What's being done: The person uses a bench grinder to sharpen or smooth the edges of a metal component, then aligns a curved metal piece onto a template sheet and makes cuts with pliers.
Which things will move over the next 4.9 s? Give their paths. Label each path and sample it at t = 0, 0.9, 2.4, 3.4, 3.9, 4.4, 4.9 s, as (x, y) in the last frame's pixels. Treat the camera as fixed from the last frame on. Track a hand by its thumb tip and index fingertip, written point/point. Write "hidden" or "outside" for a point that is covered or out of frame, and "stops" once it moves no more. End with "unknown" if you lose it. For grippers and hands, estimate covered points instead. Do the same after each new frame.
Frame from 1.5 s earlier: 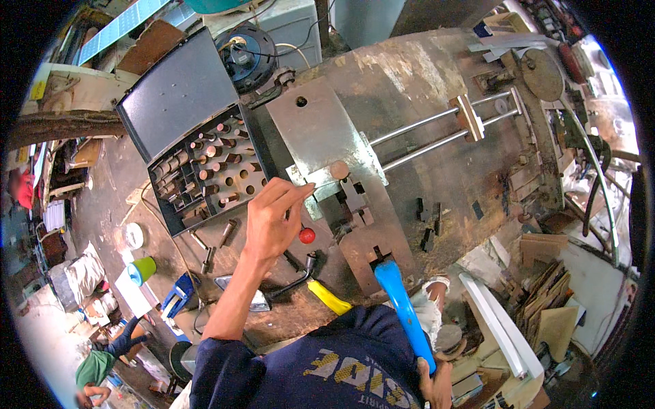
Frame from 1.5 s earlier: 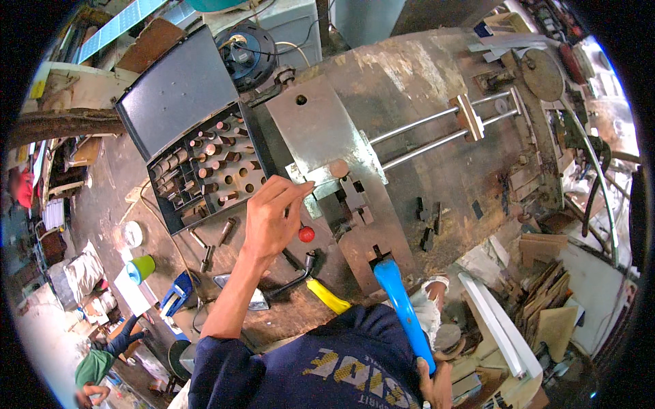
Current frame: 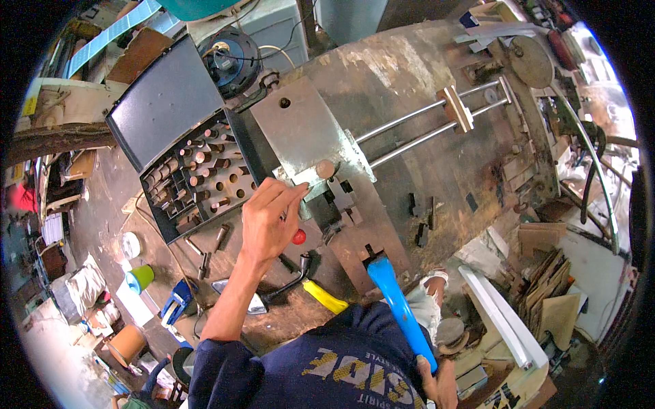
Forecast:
curved metal strip: (316, 184) (319, 183) (316, 181) outside outside outside outside
blue bender lever handle: (401, 310) (400, 310) (396, 309) (435, 343) stops
left hand: (298, 196)/(303, 185) (297, 197)/(307, 187) (292, 190)/(303, 179) outside/(440, 408) outside outside outside
right hand: (416, 360)/(429, 357) (416, 360)/(430, 369) (413, 359)/(427, 366) outside outside outside outside/(275, 403)

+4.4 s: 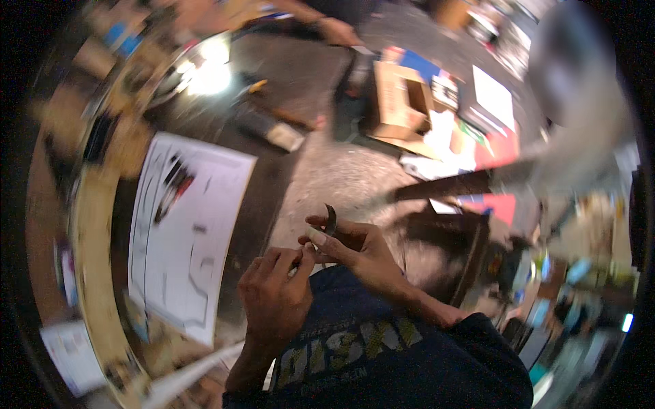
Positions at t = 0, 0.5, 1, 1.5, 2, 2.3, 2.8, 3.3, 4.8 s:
curved metal strip: (330, 223) (451, 302) (463, 300) (473, 279) (479, 272) (483, 272) (488, 321) hidden (223, 211)
left hand: (302, 271)/(309, 249) (458, 239)/(471, 231) (460, 274)/(473, 261) (516, 255)/(487, 259) (514, 261)/(490, 265) (510, 260)/(488, 260) (495, 307)/(473, 304) (335, 299)/(317, 314) (233, 295)/(228, 302)
right hand: (317, 236)/(307, 224) (470, 299)/(466, 289) (475, 308)/(470, 300) (476, 296)/(465, 292) (482, 288)/(473, 286) (485, 290)/(476, 287) (490, 335)/(493, 322) (298, 315)/(297, 309) (226, 202)/(221, 205)

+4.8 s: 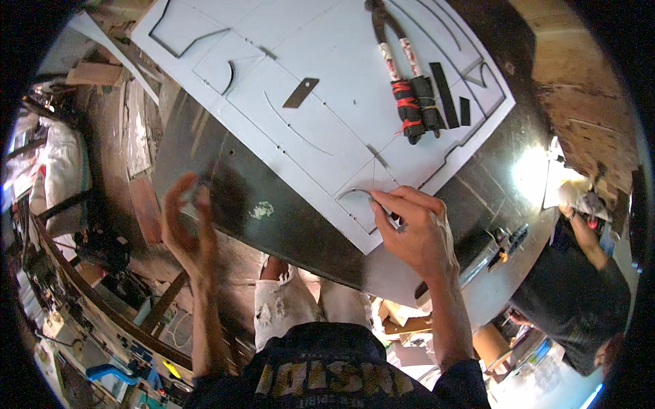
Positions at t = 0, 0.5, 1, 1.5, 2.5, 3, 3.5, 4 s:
curved metal strip: (363, 192) (354, 191) (355, 194) (301, 238) (336, 269) (337, 286) (316, 235) (343, 231)
cutting pliers with red and black wrapped handles: (401, 70) (401, 70) (401, 70) (401, 70) (388, 291) (382, 303) (483, 236) (471, 237)
left hand: (203, 195)/(189, 179) (341, 214)/(316, 178) (336, 218)/(298, 180) (325, 258)/(321, 258) (305, 278)/(315, 272) (307, 303)/(318, 296) (314, 252)/(312, 245) (355, 264)/(351, 251)
right hand: (379, 205)/(375, 190) (381, 206)/(370, 190) (385, 209)/(374, 193) (369, 187)/(375, 150) (405, 323)/(393, 303) (395, 326)/(394, 311) (472, 260)/(488, 232) (344, 288)/(365, 229)

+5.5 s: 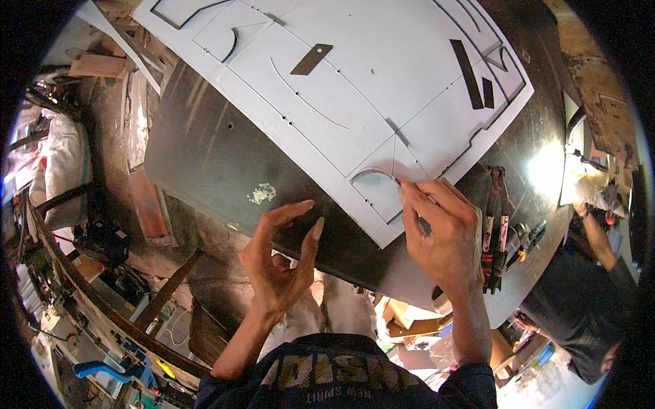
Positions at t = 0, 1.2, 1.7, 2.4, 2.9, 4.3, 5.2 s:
curved metal strip: (376, 172) (373, 183) (322, 231) (404, 245) (406, 262) (369, 199) (373, 170)
cutting pliers with red and black wrapped handles: (494, 230) (494, 230) (494, 230) (438, 303) (434, 305) (500, 238) (486, 229)
left hand: (314, 227)/(303, 208) (336, 199)/(344, 190) (356, 254)/(357, 239) (376, 278)/(381, 259) (355, 290)/(369, 274) (363, 247)/(363, 229) outside
right hand: (409, 201)/(405, 184) (408, 226)/(400, 184) (390, 294)/(393, 249) (435, 338)/(431, 321) (450, 327)/(439, 303) (482, 276)/(506, 232) (410, 194)/(406, 179)

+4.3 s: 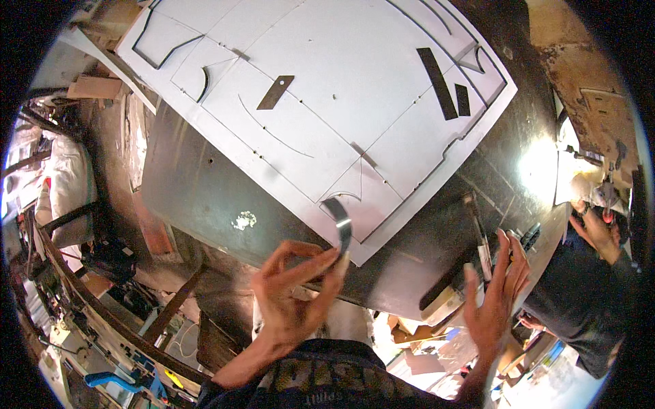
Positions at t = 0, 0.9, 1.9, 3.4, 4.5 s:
curved metal strip: (342, 221) (346, 191) (345, 196) (252, 276) (140, 403)
cutting pliers with red and black wrapped handles: (483, 248) (469, 240) stops
blue bender lever handle: (111, 378) (111, 378) (111, 378) (111, 378) (128, 363)
left hand: (338, 266)/(336, 250) outside (308, 218)/(315, 202) (305, 362)/(292, 284) (145, 405)/(142, 405)
right hand: (466, 287)/(489, 242) (384, 213)/(378, 199) (380, 219)/(376, 202) (315, 301)/(290, 284) (127, 376)/(110, 358)

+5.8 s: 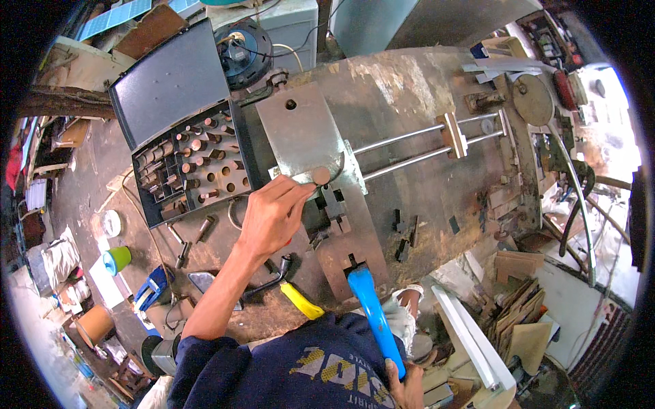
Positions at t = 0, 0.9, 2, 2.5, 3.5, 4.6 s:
curved metal strip: (334, 177) (323, 183) outside outside outside outside
blue bender lever handle: (378, 320) (378, 321) (407, 397) stops
left hand: (303, 198)/(311, 187) (273, 187)/(292, 178) outside outside outside outside
right hand: (384, 364)/(399, 367) (385, 365)/(399, 363) outside outside outside outside

